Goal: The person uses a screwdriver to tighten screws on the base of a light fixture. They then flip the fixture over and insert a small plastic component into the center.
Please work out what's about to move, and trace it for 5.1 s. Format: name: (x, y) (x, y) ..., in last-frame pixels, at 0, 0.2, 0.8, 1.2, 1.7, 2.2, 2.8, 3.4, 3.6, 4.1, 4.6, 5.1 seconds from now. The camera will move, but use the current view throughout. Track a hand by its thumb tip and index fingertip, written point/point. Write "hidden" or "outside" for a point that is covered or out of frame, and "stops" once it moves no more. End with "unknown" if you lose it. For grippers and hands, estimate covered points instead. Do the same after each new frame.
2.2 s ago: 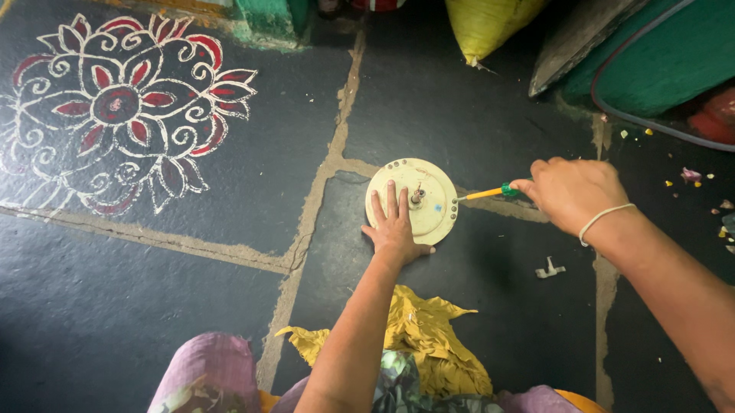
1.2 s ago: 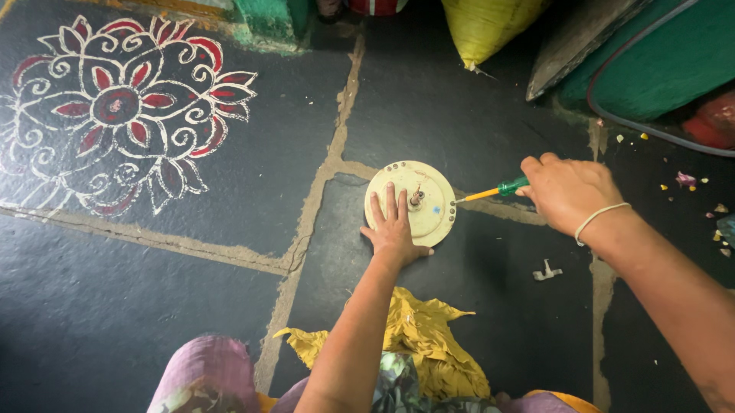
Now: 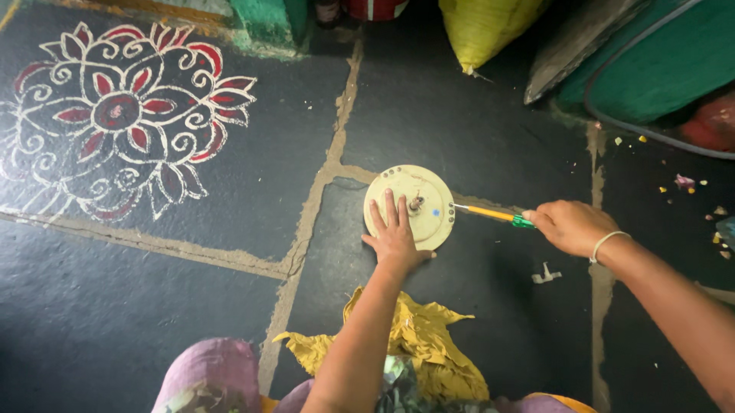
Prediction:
screwdriver with green handle and yellow shaft: (510, 217) (514, 219) (521, 215) (513, 209) (510, 210) (495, 217) (494, 216) (504, 225) (520, 225) (510, 223) (505, 222) (500, 215)
left hand: (435, 259)/(400, 195) (436, 258)/(400, 195) (436, 250)/(413, 193) (435, 251)/(414, 193) (436, 251)/(415, 193) (436, 253)/(420, 197) stops
right hand: (526, 216)/(540, 228) (531, 231)/(540, 224) (544, 227)/(529, 211) (536, 219)/(523, 205) (533, 220)/(520, 206) (500, 226)/(515, 217) (495, 224)/(522, 227) (504, 237)/(524, 232) (525, 240)/(541, 231) (516, 235)/(527, 224) (511, 235)/(521, 224) (507, 213)/(515, 198)

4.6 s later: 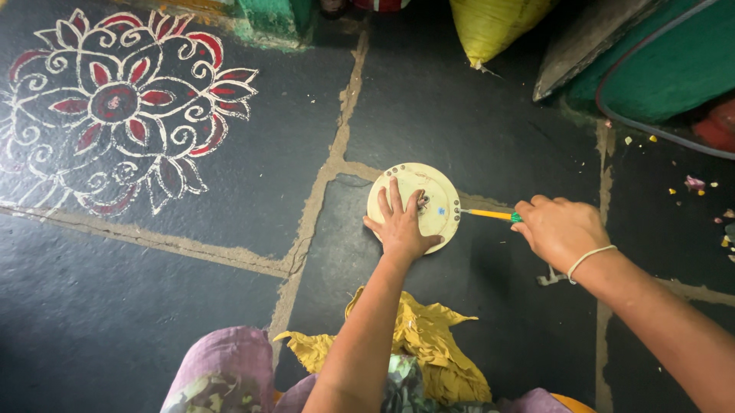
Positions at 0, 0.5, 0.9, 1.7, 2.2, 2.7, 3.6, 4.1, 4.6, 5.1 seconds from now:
screwdriver with green handle and yellow shaft: (509, 216) (505, 208) (502, 201) (504, 205) (510, 204) (509, 206) (512, 202) (513, 206) stops
right hand: (515, 229)/(525, 217) (512, 206)/(520, 191) (510, 198)/(525, 187) (509, 199)/(547, 197) (523, 202)/(552, 194) (521, 212)/(550, 195) (526, 207)/(549, 192) (527, 208)/(552, 200) (533, 208)/(554, 200) (524, 218)/(543, 205)

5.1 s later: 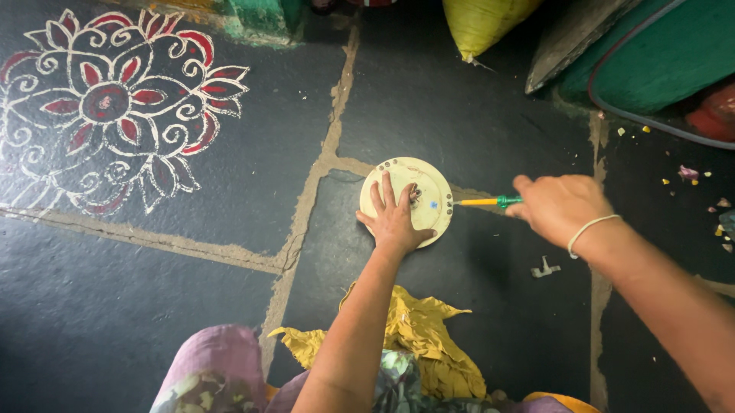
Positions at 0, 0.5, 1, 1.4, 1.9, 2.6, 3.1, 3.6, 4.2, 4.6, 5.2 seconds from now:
screwdriver with green handle and yellow shaft: (500, 202) (497, 207) (501, 201) (499, 202) (494, 215) (509, 213) (496, 205) (503, 214) (502, 205) (498, 205) (490, 208)
right hand: (512, 211)/(531, 198) (508, 214)/(507, 205) (510, 211)/(511, 201) (508, 210)/(509, 203) (498, 225)/(517, 226) (522, 227)/(524, 214) (508, 215)/(514, 207) (504, 221)/(515, 220) (505, 216)/(518, 213) (499, 215)/(514, 211) (497, 216)/(504, 214)

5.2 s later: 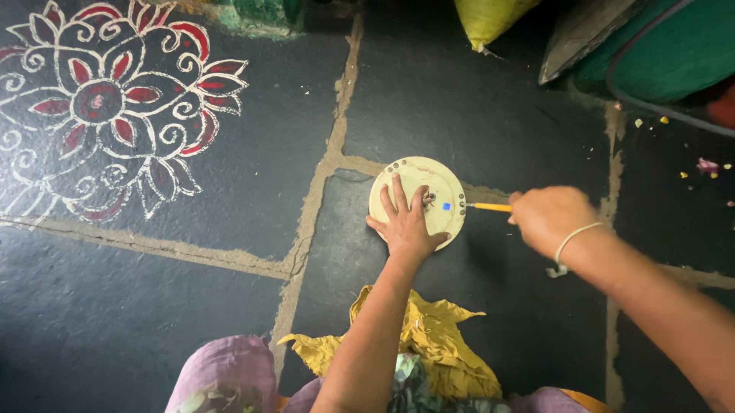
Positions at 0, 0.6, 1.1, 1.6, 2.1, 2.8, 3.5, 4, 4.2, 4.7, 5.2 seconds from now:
screwdriver with green handle and yellow shaft: (508, 209) (505, 219) (515, 206) (507, 214) (502, 214) (526, 237) (532, 228) (520, 217) (517, 214) stops
right hand: (515, 217)/(522, 214) (505, 219)/(528, 234) (524, 218)/(530, 202) (530, 222)/(529, 215) (503, 218)/(525, 223) (531, 247)/(542, 243) (546, 241)/(550, 227) (535, 228)/(535, 216) (533, 225)/(528, 210) (532, 221)/(528, 209) (530, 220)/(527, 211)

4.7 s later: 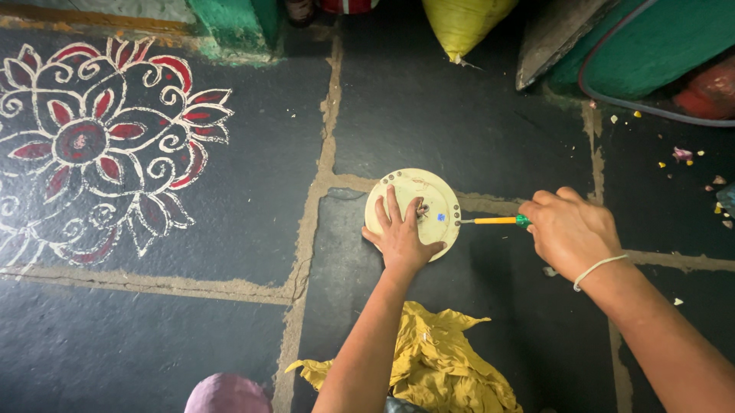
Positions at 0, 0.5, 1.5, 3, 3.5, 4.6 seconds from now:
screwdriver with green handle and yellow shaft: (516, 220) (514, 221) (509, 221) (513, 217) (517, 220) (508, 241)
right hand: (532, 228)/(527, 216) (530, 227)/(527, 218) (532, 225)/(523, 218) (536, 216)/(549, 207) (547, 214)/(573, 216) (511, 241)/(540, 257)

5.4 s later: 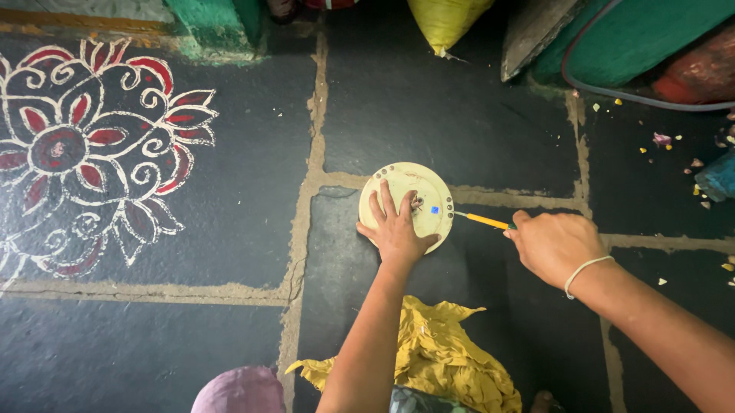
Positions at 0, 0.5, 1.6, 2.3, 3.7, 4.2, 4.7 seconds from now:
screwdriver with green handle and yellow shaft: (504, 226) (502, 226) (493, 219) (502, 223) (515, 214) (509, 211) (507, 213)
right hand: (510, 233)/(528, 234) (509, 232)/(525, 232) (519, 228)/(514, 216) (504, 231)/(523, 232) (521, 225)/(534, 218) (514, 222)/(523, 212) (514, 226)/(525, 217)

